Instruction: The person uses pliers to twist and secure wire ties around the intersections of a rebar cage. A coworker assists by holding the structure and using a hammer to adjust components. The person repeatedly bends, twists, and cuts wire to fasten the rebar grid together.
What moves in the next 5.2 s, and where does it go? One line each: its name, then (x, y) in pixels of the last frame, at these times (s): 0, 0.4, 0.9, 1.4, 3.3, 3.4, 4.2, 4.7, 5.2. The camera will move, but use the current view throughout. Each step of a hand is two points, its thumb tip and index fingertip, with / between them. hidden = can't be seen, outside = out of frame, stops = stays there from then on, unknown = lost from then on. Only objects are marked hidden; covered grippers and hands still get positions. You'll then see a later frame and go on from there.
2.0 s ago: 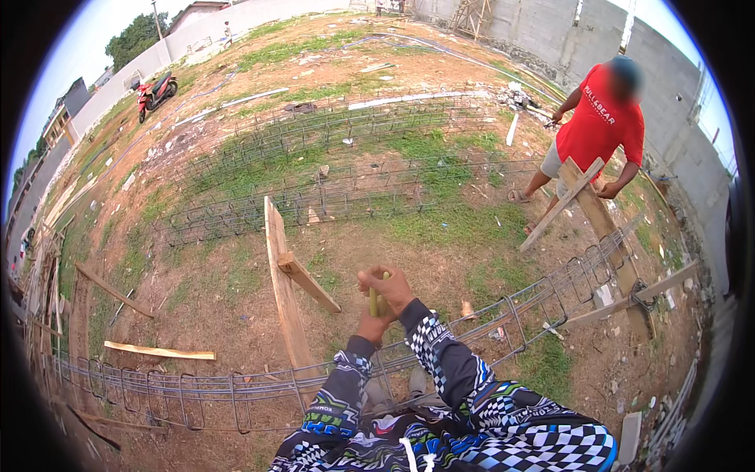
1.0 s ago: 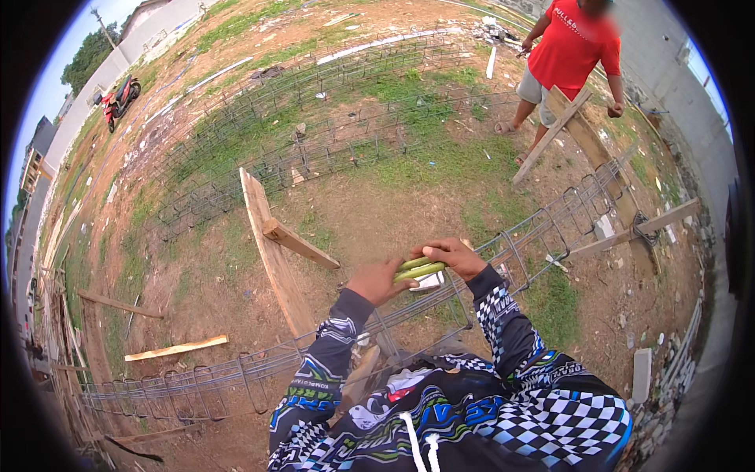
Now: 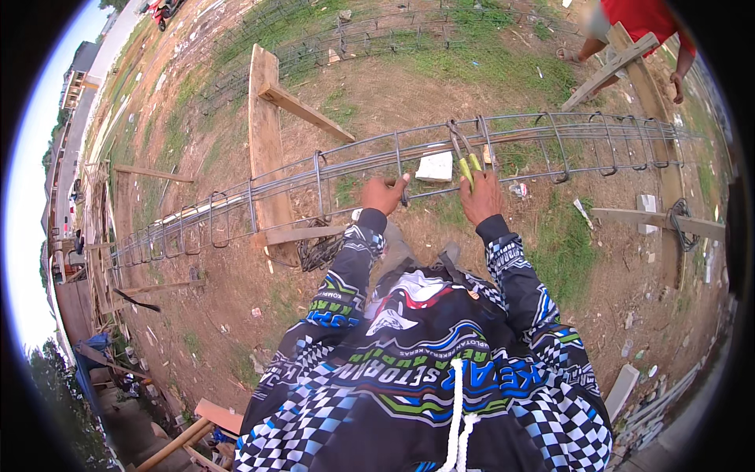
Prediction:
pliers with yellow-green handles: (465, 159) (449, 150) (455, 154) stops
short piece of tie wire: hidden hidden hidden (365, 195) (406, 136) (406, 135) (398, 138) (397, 142) (408, 145)
left hand: (407, 177)/(394, 188) (404, 173)/(399, 182) (416, 172)/(415, 179) (336, 172)/(363, 183) (398, 138)/(400, 137) (399, 139)/(400, 137) (390, 145)/(394, 135) (391, 146)/(393, 136) (398, 144)/(401, 137)
right hand: (464, 181)/(474, 179) (455, 170)/(461, 159) (402, 140)/(411, 136) (375, 201)/(371, 202) (419, 127)/(418, 126) (419, 129)/(418, 128) (405, 143)/(406, 145) (406, 153)/(409, 140) (412, 153)/(419, 151)

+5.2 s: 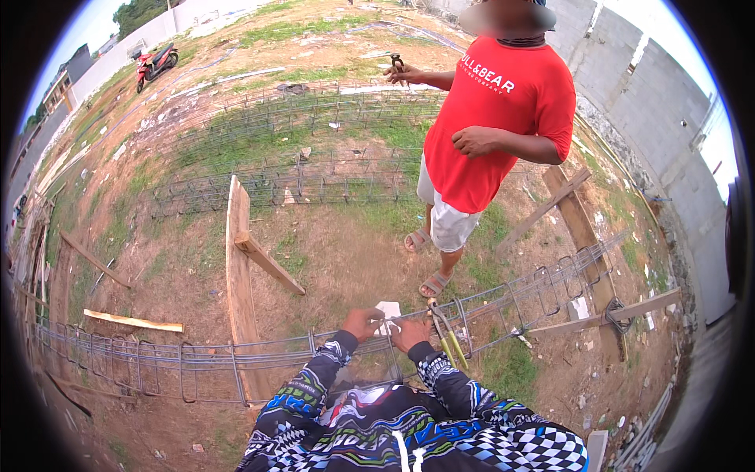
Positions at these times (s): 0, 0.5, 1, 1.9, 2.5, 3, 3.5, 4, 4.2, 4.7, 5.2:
pliers with yellow-green handles: (446, 334) (446, 334) (446, 334) (446, 334) (446, 334) (446, 334) (446, 334) (447, 334) (427, 319) (407, 293) (380, 287)
right hand: (392, 329)/(396, 326) (397, 330)/(395, 325) (400, 333)/(396, 328) (394, 323)/(385, 318) (390, 311)/(388, 302) (390, 312)/(398, 307) (414, 312)/(430, 305) (446, 338)/(450, 328) (449, 337)/(439, 323) (445, 281)/(423, 284) (409, 252)/(401, 265)

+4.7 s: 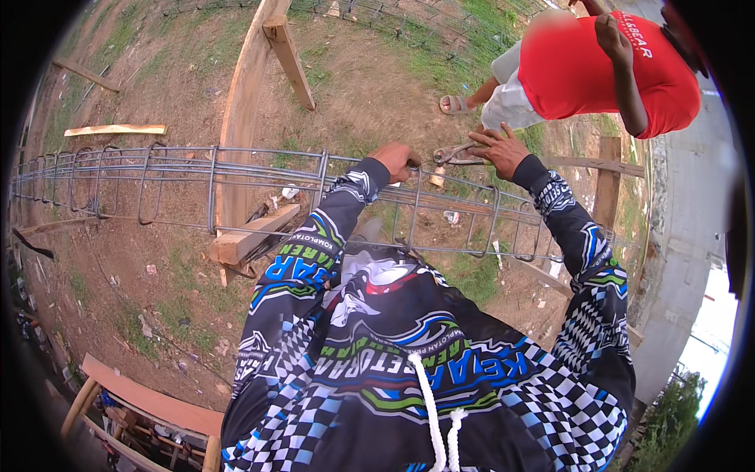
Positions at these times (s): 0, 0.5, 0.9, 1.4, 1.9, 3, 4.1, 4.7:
pliers with yellow-green handles: (466, 155) (407, 129) (389, 122) (394, 127) (406, 133) (432, 155) (449, 139) (458, 141)
left hand: (409, 176)/(415, 162) (413, 173)/(415, 162) (416, 175)/(415, 162) (416, 174)/(419, 162) (418, 176)/(430, 162) (428, 180)/(433, 168) stops
right hand: (496, 164)/(471, 153) (479, 113)/(458, 120) (471, 105)/(452, 120) (474, 114)/(452, 127) (481, 117)/(463, 131) (487, 171)/(494, 164) (504, 172)/(494, 148) (497, 182)/(503, 166)

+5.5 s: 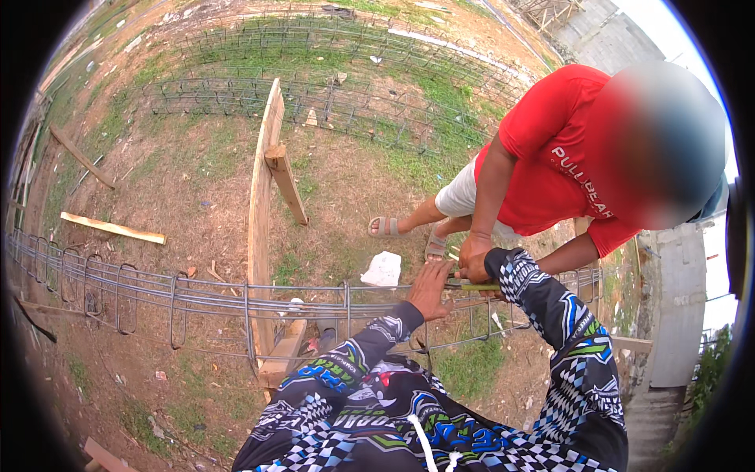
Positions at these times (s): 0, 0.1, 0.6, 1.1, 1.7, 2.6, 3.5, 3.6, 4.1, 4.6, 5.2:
pliers with yellow-green handles: (472, 286) (472, 282) (458, 261) (458, 245) (439, 238) (431, 218) (447, 320) (431, 335) (401, 414) (341, 410) (239, 349)
left hand: (451, 302)/(452, 263) (466, 294)/(458, 265) (456, 281)/(453, 271) (461, 265)/(448, 249) (446, 254)/(436, 233) (437, 252)/(435, 231) (414, 295)/(414, 260) (380, 297)/(392, 266) (365, 405)/(378, 382) (313, 442)/(306, 428) outside
right hand: (454, 273)/(475, 288) (449, 265)/(468, 282) (479, 244)/(460, 250) (474, 213)/(468, 223) (441, 211)/(441, 220) (424, 208)/(428, 206) (502, 284)/(480, 269) (463, 319)/(479, 279) (404, 427)/(398, 413) (366, 396)/(352, 386) (235, 331)/(243, 320)

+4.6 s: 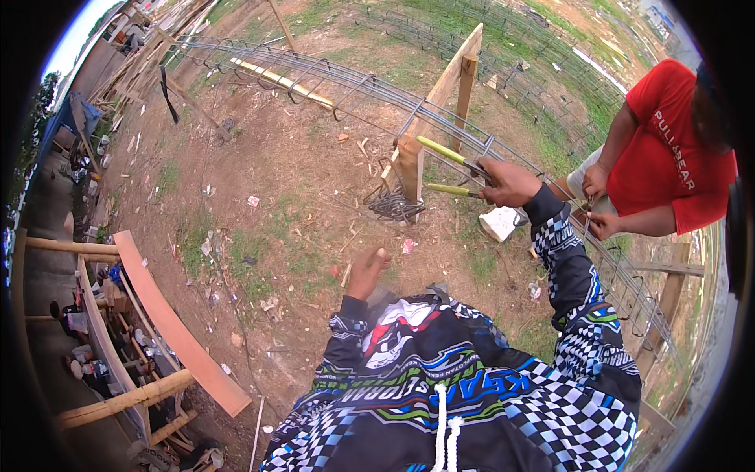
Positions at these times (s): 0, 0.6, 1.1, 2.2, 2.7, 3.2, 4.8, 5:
pliers with yellow-green handles: (460, 175) (396, 135) (379, 139) stops
long thin tie wire: hidden hidden hidden (177, 73) (178, 73) (176, 73) (134, 92) (130, 96)
left hand: (381, 253)/(382, 248) (288, 307)/(289, 308) (252, 281)/(252, 284) (162, 75)/(159, 75) (173, 71)/(174, 72) (173, 71)/(172, 72) (112, 100)/(117, 97) (107, 107)/(112, 101)
right hand: (481, 191)/(476, 174) (396, 125)/(406, 125) (320, 135)/(326, 133) (178, 71)/(180, 72) (179, 74)/(183, 75) (180, 71)/(179, 74) (162, 81)/(165, 81) (158, 82)/(161, 85)

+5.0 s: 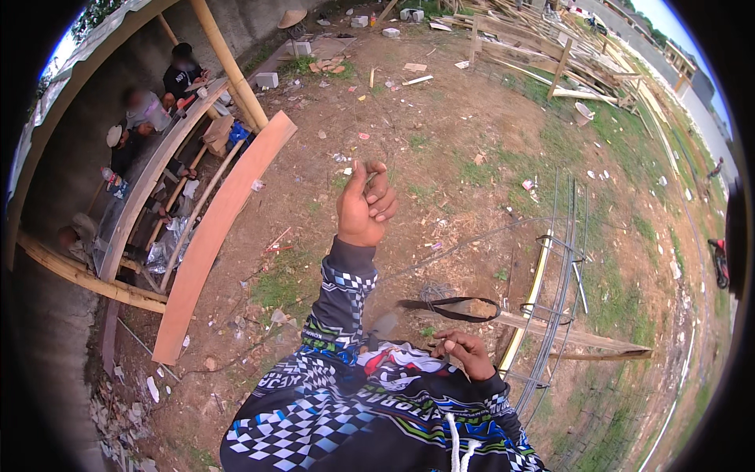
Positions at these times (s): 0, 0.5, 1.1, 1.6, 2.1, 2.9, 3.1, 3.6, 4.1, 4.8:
long thin tie wire: (403, 254) (374, 234) (390, 224) hidden hidden hidden hidden hidden outside outside
left hand: (351, 161)/(379, 166) (318, 143)/(336, 150) (365, 127)/(372, 142) (410, 123)/(404, 149) (470, 154)/(454, 189) (568, 412)/(535, 421) (551, 465)/(527, 464) outside outside outside
right hand: (450, 342)/(442, 350) (444, 333)/(435, 334) (431, 354)/(419, 359) (403, 366)/(386, 375) (370, 429)/(357, 428) outside/(327, 469) outside outside outside outside

